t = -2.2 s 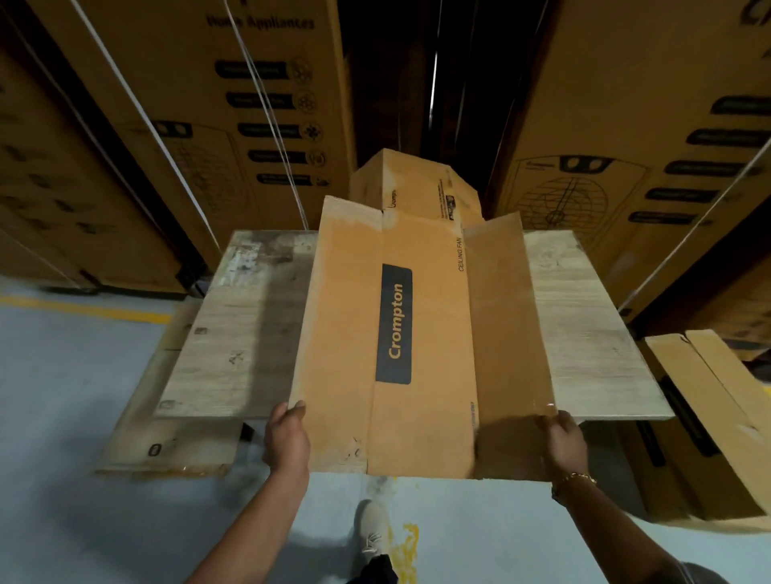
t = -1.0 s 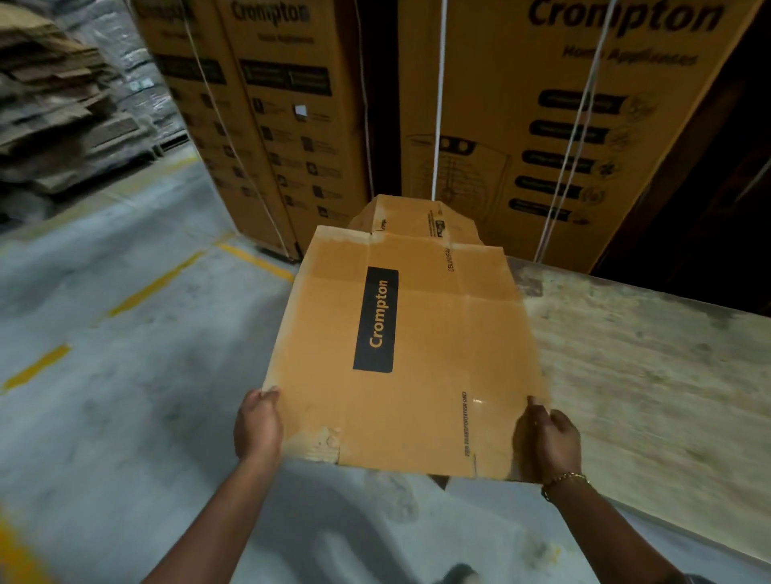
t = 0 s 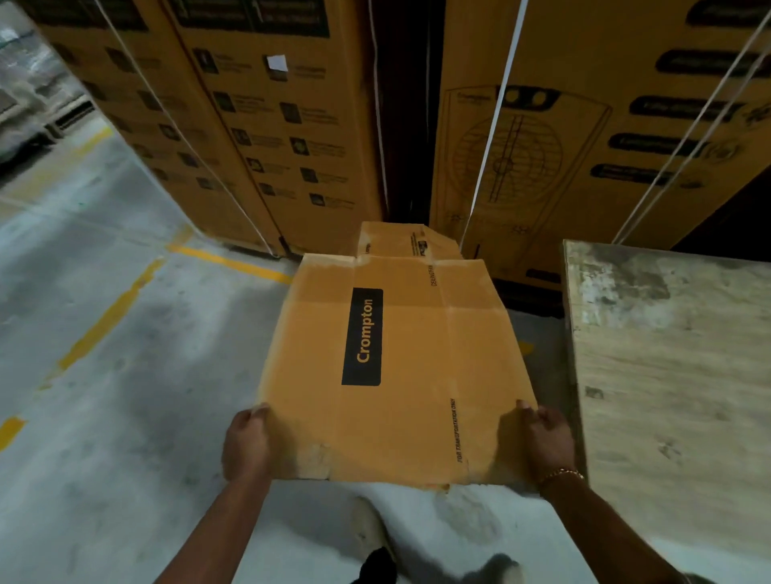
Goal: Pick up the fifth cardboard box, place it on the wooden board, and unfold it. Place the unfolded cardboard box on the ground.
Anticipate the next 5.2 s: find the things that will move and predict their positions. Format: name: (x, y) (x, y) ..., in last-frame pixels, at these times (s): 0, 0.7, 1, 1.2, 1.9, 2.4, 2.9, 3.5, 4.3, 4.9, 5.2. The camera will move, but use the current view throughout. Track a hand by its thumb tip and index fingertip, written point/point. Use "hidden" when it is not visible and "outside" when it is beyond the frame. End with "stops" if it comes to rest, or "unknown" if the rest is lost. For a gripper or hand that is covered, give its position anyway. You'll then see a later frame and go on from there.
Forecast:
flattened Crompton cardboard box: (398, 355) (398, 387) (399, 385) (400, 395) (406, 397) stops
left hand: (259, 405)/(263, 414) (296, 400)/(298, 410) (317, 414)/(316, 424) (326, 425)/(326, 430) (347, 395)/(346, 390) (427, 324)/(427, 298) outside outside outside outside outside
right hand: (520, 405)/(527, 413) (480, 430)/(482, 441) (453, 449)/(453, 452) (445, 453)/(447, 458) (422, 426)/(438, 421) (549, 380)/(567, 368) outside outside unknown

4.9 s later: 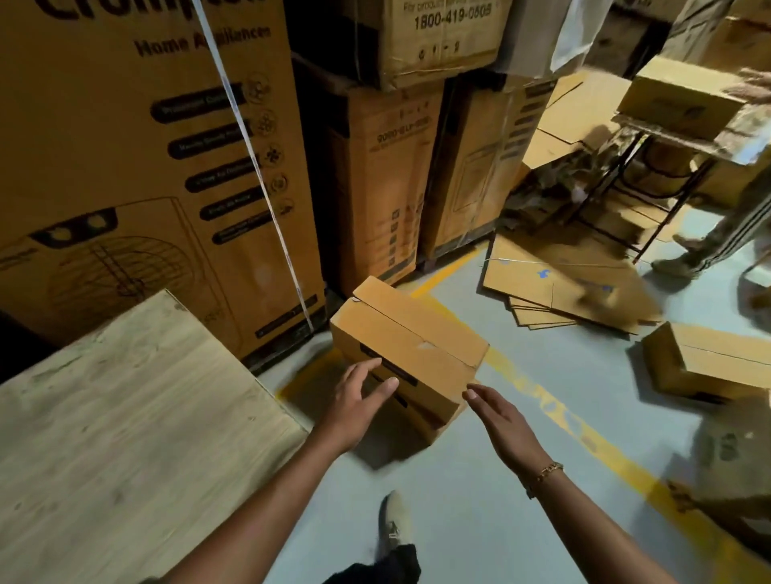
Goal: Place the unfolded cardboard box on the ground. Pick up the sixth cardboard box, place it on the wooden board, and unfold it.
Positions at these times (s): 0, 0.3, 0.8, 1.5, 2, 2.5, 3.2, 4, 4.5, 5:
Crompton cardboard box with torn patch: (410, 343) (410, 343) (414, 338) (403, 359) (371, 346) (307, 321) (40, 514) outside outside outside
left hand: (393, 377)/(383, 356) (439, 328)/(426, 322) (447, 331)/(432, 339) (439, 371)/(428, 380) unknown
right hand: (471, 392)/(465, 385) (484, 335)/(479, 344) (476, 309)/(474, 323) (459, 336)/(456, 338) unknown

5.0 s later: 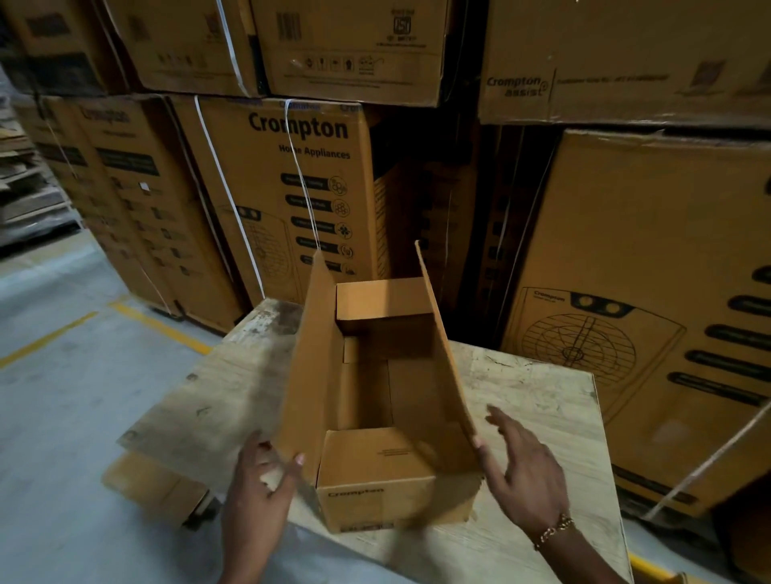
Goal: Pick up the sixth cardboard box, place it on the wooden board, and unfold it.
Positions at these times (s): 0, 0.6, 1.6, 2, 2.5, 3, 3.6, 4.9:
Crompton cardboard box with torn patch: (385, 403) (393, 399) (393, 394) (390, 395) (381, 390) (390, 376) (393, 351) (393, 394)
left hand: (312, 456)/(264, 429) (346, 450)/(326, 438) (350, 482)/(330, 430) (368, 496)/(319, 416) (354, 418)/(314, 383) (343, 365)/(324, 325) (340, 365)/(329, 323) (334, 448)/(310, 417)
right hand: (478, 437)/(489, 402) (459, 436)/(472, 443) (463, 448)/(469, 419) (435, 497)/(467, 408) (434, 485)/(460, 406) (390, 342)/(400, 345) (408, 286)/(416, 263) (463, 462)/(469, 431)

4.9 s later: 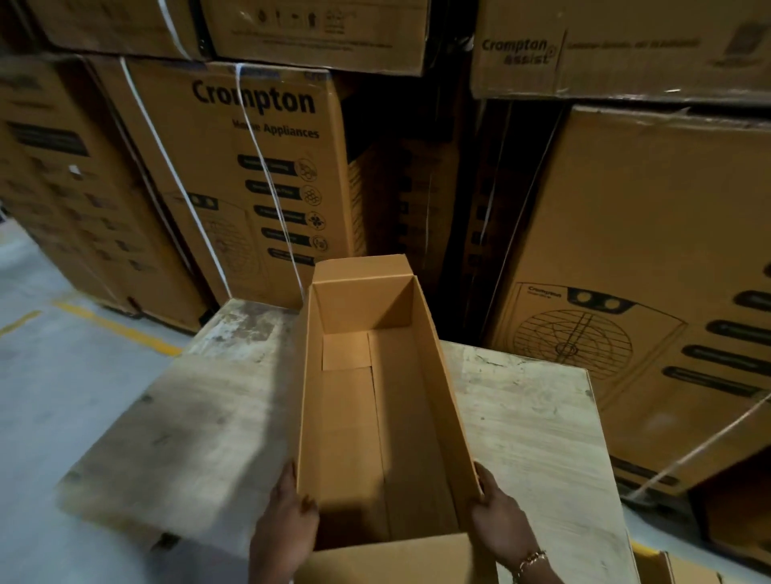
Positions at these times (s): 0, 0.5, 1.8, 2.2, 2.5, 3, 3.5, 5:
Crompton cardboard box with torn patch: (383, 421) (421, 437) (363, 390) (302, 399) (316, 403) (297, 400) (312, 394) (290, 399)
left hand: (317, 492)/(287, 454) (349, 543)/(350, 516) (352, 410)/(349, 398) (232, 418)/(240, 429) (122, 461)/(152, 466) (225, 422)/(213, 410) (315, 400)/(293, 357) (302, 391)/(284, 354)
right hand: (468, 500)/(471, 459) (522, 504)/(521, 455) (417, 442)/(451, 419) (269, 440)/(335, 387) (218, 453)/(262, 395) (282, 455)/(315, 416) (295, 460)/(318, 438) (240, 549)/(253, 537)

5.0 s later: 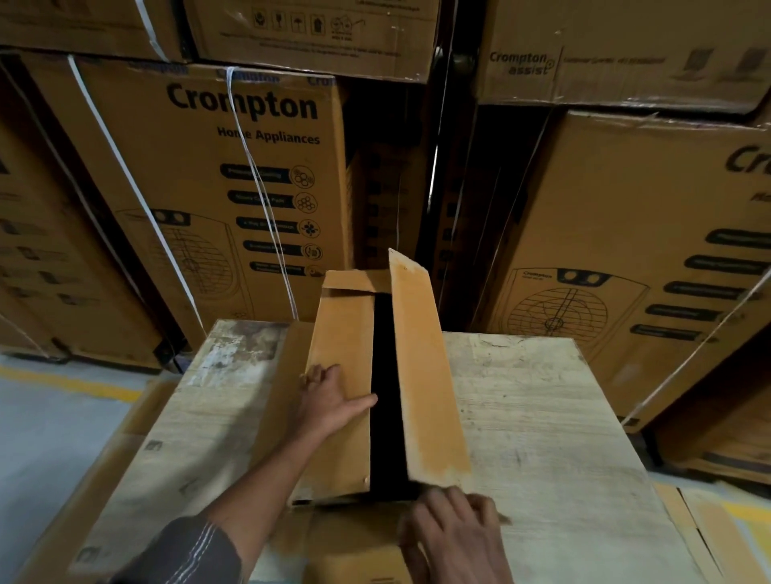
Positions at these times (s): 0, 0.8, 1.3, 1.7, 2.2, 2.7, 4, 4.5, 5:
Crompton cardboard box with torn patch: (379, 403) (388, 439) (383, 456) (371, 456) (393, 406) (386, 402) (404, 525) (402, 511) (400, 500)
left hand: (378, 395)/(339, 364) (389, 489)/(337, 426) (344, 461)/(339, 444) (303, 454)/(310, 494) (302, 414)/(302, 456) (452, 511)/(451, 473) outside outside outside
right hand: (398, 554)/(408, 538) (389, 511)/(448, 444) (381, 510)/(449, 440) (452, 452)/(464, 421) (479, 446)/(463, 449) (538, 475)/(519, 482) outside outside outside

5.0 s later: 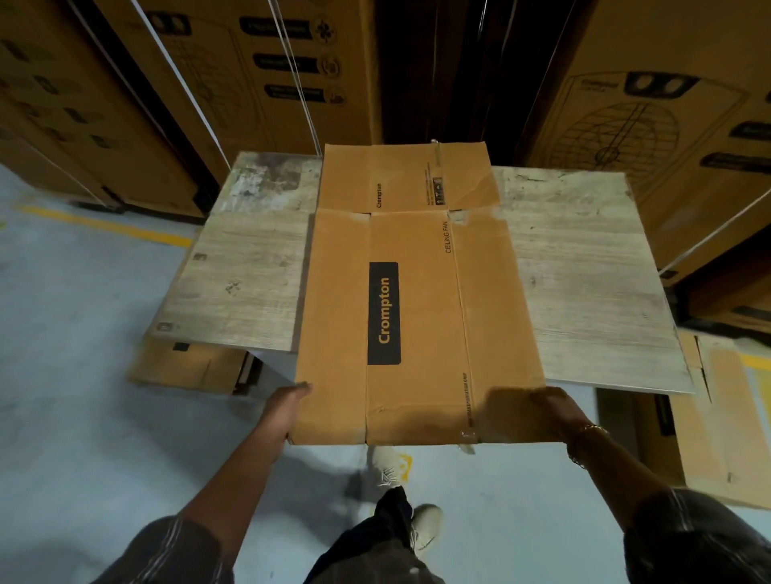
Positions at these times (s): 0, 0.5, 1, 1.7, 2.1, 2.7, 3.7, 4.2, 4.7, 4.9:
Crompton cardboard box with torn patch: (412, 301) (414, 303) (363, 283) (30, 274) outside (18, 242) (159, 300) (114, 230) stops
left hand: (317, 381)/(315, 393) (306, 373)/(299, 386) (218, 359)/(218, 364) outside outside outside (90, 320)/(93, 320) (13, 256)/(34, 253) (31, 185)/(79, 182) (97, 208)/(144, 195)
right hand: (528, 394)/(527, 403) (535, 378)/(543, 397) (504, 350)/(511, 369) (155, 309)/(211, 331) (95, 264)/(134, 290) (83, 261)/(102, 286) (190, 334)/(196, 336) (66, 271)/(113, 276) (93, 256)/(140, 252) (155, 295)/(213, 288)

